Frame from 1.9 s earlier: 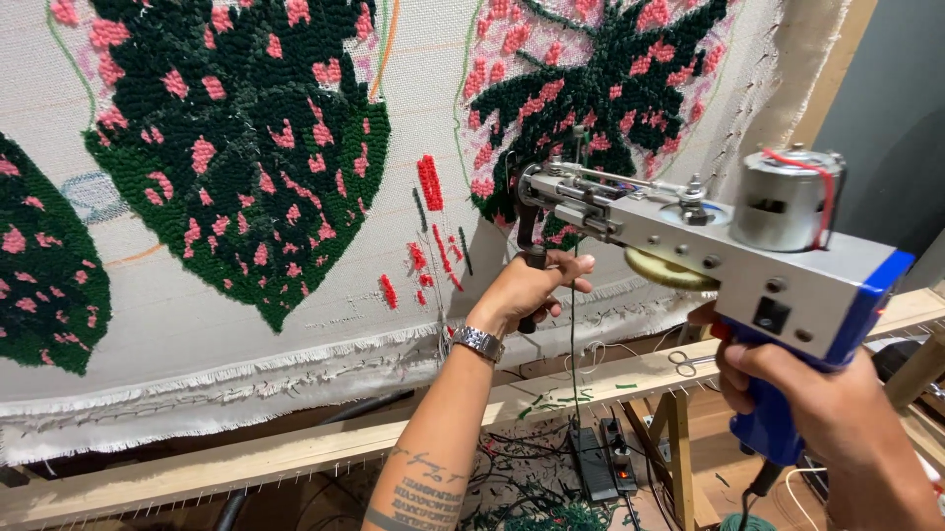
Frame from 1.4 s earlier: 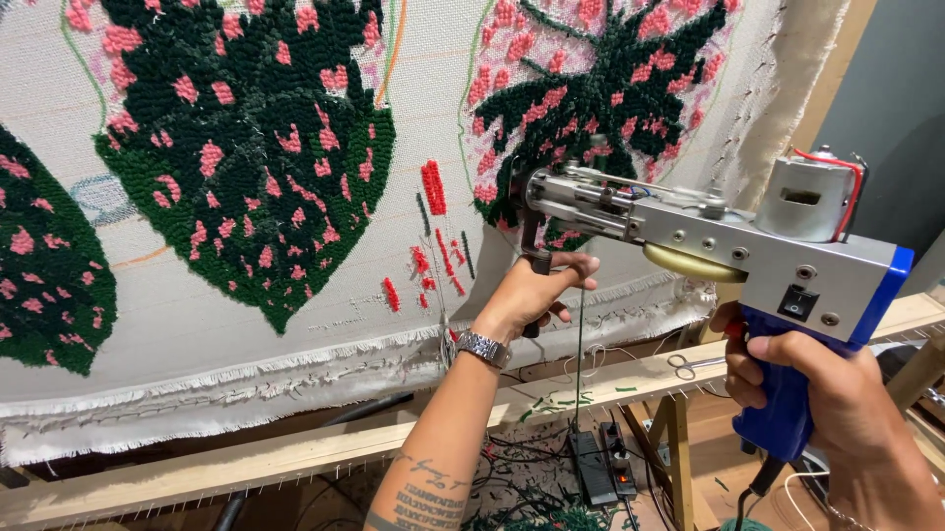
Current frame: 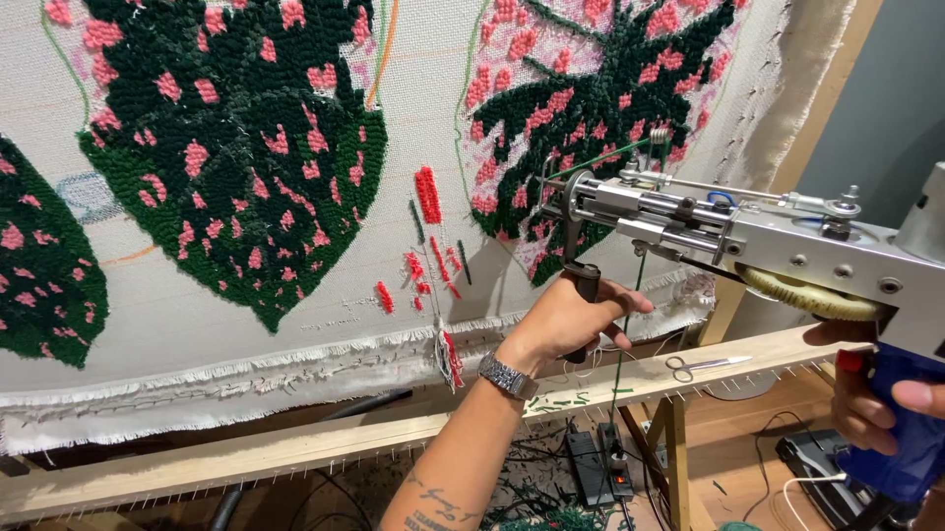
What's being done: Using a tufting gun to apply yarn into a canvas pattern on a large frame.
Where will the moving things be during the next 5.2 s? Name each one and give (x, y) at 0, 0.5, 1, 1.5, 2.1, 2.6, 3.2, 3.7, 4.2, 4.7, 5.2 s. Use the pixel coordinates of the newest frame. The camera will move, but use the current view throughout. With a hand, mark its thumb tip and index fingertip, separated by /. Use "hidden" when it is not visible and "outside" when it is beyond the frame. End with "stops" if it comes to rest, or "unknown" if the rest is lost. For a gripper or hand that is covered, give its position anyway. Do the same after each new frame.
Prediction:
silver and blue tufting gun: (831, 265) (805, 268) (815, 270) (784, 265) (774, 259) (765, 256) (728, 250) (744, 241) (764, 233) (812, 263) (834, 264)
left hand: (622, 303)/(639, 311) (629, 303)/(640, 295) (632, 300)/(642, 291) (629, 285)/(625, 295) (627, 283)/(621, 290) (624, 278)/(621, 285) (602, 244)/(606, 248) (604, 248)/(604, 243) (600, 250)/(612, 237) (633, 282)/(649, 275) (631, 299)/(647, 295)
right hand: (895, 390)/(815, 341) (879, 387)/(810, 362) (889, 396)/(800, 356) (858, 384)/(790, 349) (845, 382)/(778, 342) (837, 373)/(775, 340) (756, 345)/(750, 316) (788, 341)/(756, 309) (813, 335)/(775, 299) (882, 383)/(800, 328) (899, 361)/(810, 342)

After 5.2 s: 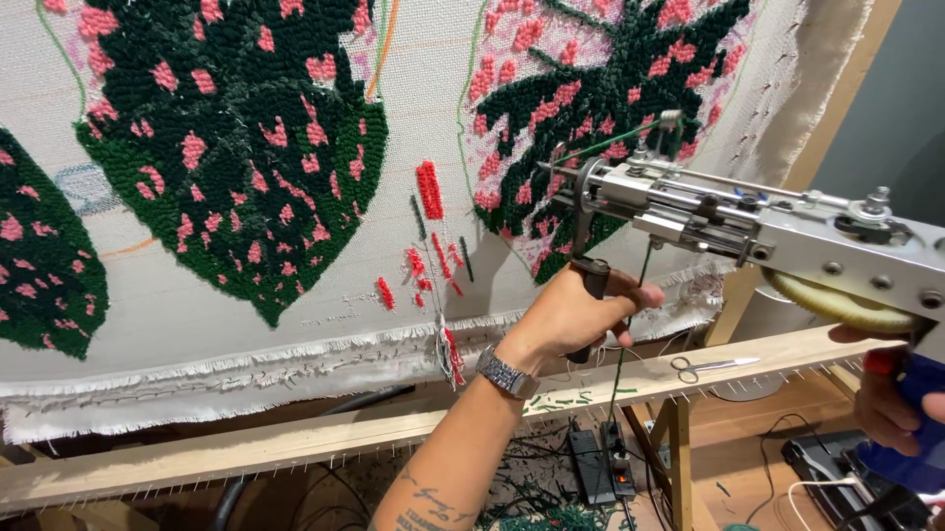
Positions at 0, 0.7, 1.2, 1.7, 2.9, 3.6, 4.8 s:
silver and blue tufting gun: (849, 265) (826, 266) (827, 269) (834, 271) (806, 266) (794, 263) (764, 246)
left hand: (639, 297)/(656, 294) (627, 285)/(643, 286) (630, 286)/(644, 289) (632, 285)/(648, 288) (629, 298)/(621, 316) (630, 294)/(616, 315) (605, 263)/(592, 276)
right hand: (915, 365)/(822, 344) (894, 389)/(815, 347) (892, 391)/(805, 342) (896, 388)/(812, 351) (871, 388)/(805, 335) (864, 389)/(804, 339) (806, 345)/(768, 311)

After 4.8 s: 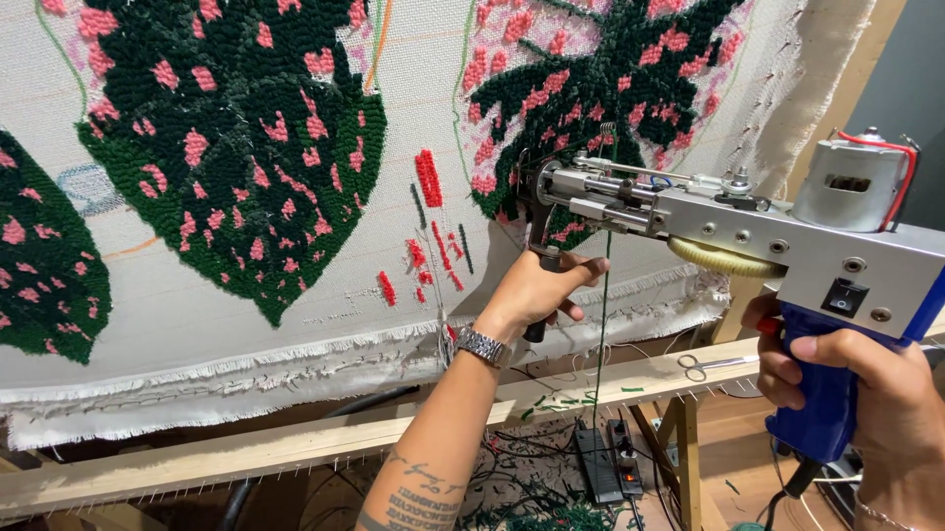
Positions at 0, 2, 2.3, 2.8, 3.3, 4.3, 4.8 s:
silver and blue tufting gun: (765, 243) (862, 266) (856, 267) (875, 270) (872, 267) (860, 266) (858, 270)
left hand: (606, 264)/(594, 277) (677, 318)/(679, 329) (669, 334)/(664, 344) (670, 349)/(668, 346) (656, 333)/(660, 335) (658, 305)/(668, 308) (652, 309)/(665, 311)
right hand: (810, 342)/(771, 309) outside/(887, 403) (929, 364)/(837, 349) outside/(848, 340) (944, 359)/(848, 345) (928, 359)/(828, 344) (929, 367)/(854, 369)

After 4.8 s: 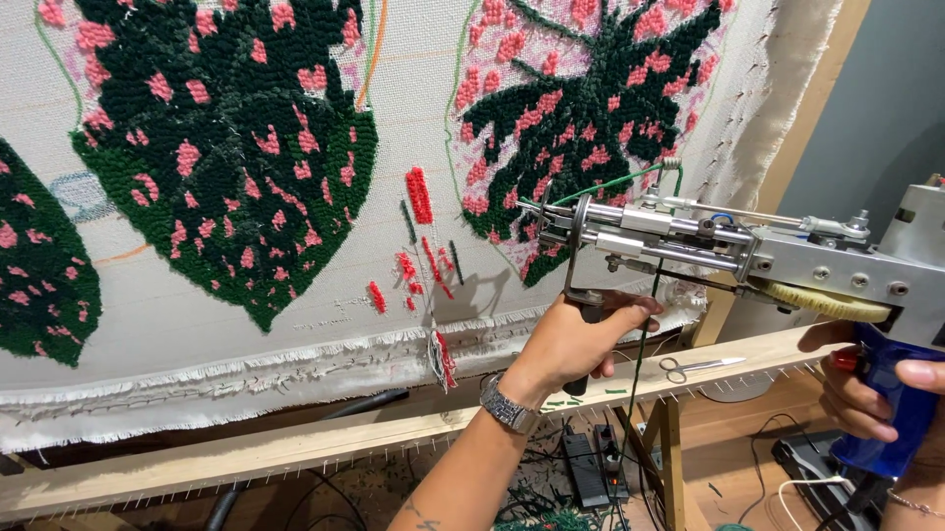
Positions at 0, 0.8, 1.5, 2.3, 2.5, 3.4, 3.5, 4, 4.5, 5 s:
silver and blue tufting gun: (839, 271) (804, 255) (790, 255) (745, 248) (742, 251) (778, 251) (807, 253) (839, 251) (827, 254) (816, 254)
left hand: (643, 309)/(654, 312) (627, 299)/(636, 303) (613, 307)/(616, 312) (606, 274)/(600, 283) (606, 271)/(599, 281) (627, 278)/(617, 245) (634, 279)/(637, 255) (642, 284)/(658, 287) (639, 290)/(651, 289) (627, 292)/(646, 292)
right hand: (906, 365)/(836, 368) (886, 353)/(800, 339) (867, 361)/(781, 323) (788, 348)/(776, 332) (782, 351)/(754, 329) (846, 370)/(786, 332) (887, 377)/(799, 336) (885, 347)/(851, 381) (905, 363)/(813, 341) (897, 362)/(799, 330)

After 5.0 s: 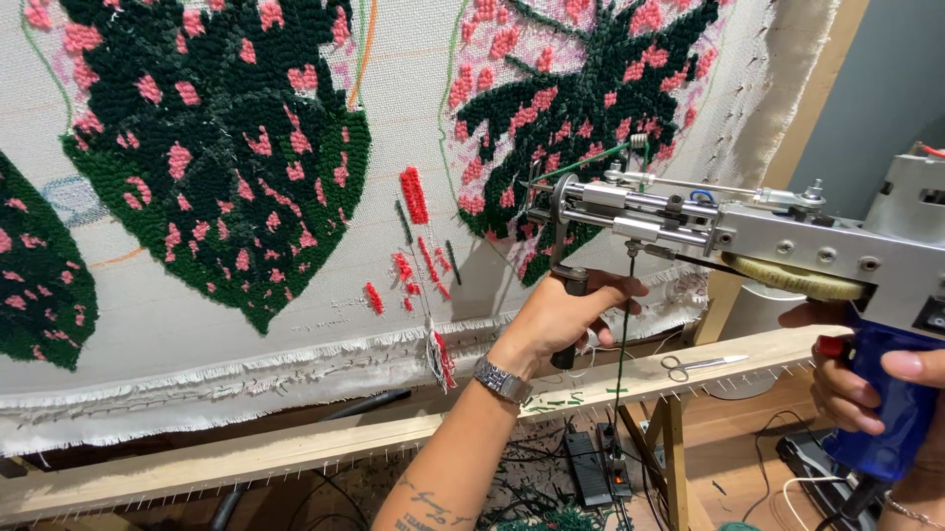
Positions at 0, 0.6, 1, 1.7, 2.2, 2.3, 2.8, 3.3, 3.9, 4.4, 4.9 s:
silver and blue tufting gun: (812, 251) (777, 246) (775, 247) (714, 251) (736, 248) (733, 249) (745, 234) (788, 242) (816, 258) (831, 269) (827, 266)
left hand: (622, 290)/(642, 291) (612, 293)/(614, 302) (625, 294)/(610, 315) (586, 264)/(580, 274) (586, 268)/(591, 249) (587, 267)/(589, 249) (595, 258)/(589, 243) (623, 276)/(630, 247) (630, 291)/(643, 280) (651, 315)/(655, 309) (659, 313)/(650, 294)
right hand: (895, 358)/(796, 327) (857, 357)/(774, 324) (854, 358)/(779, 318) (753, 351)/(713, 321) (780, 339)/(745, 319) (778, 337)/(737, 305) (795, 328)/(747, 294) (851, 314)/(771, 308) (884, 318)/(825, 319) unknown

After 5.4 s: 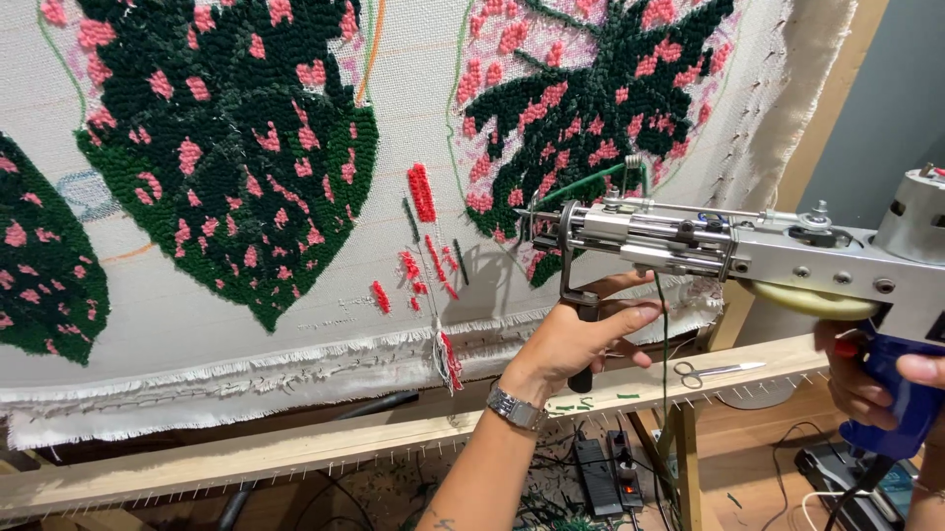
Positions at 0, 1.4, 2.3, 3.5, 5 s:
silver and blue tufting gun: (820, 268) (811, 263) (812, 233) (774, 217) (811, 211)
left hand: (647, 313)/(650, 276) (623, 324)/(639, 330) (624, 273)/(622, 282) (580, 245)/(600, 254) (615, 254)/(616, 235)
right hand: (898, 364)/(820, 345) (886, 344)/(803, 330) (897, 337)/(796, 308) (864, 339)/(805, 296) (857, 282)/(817, 284)

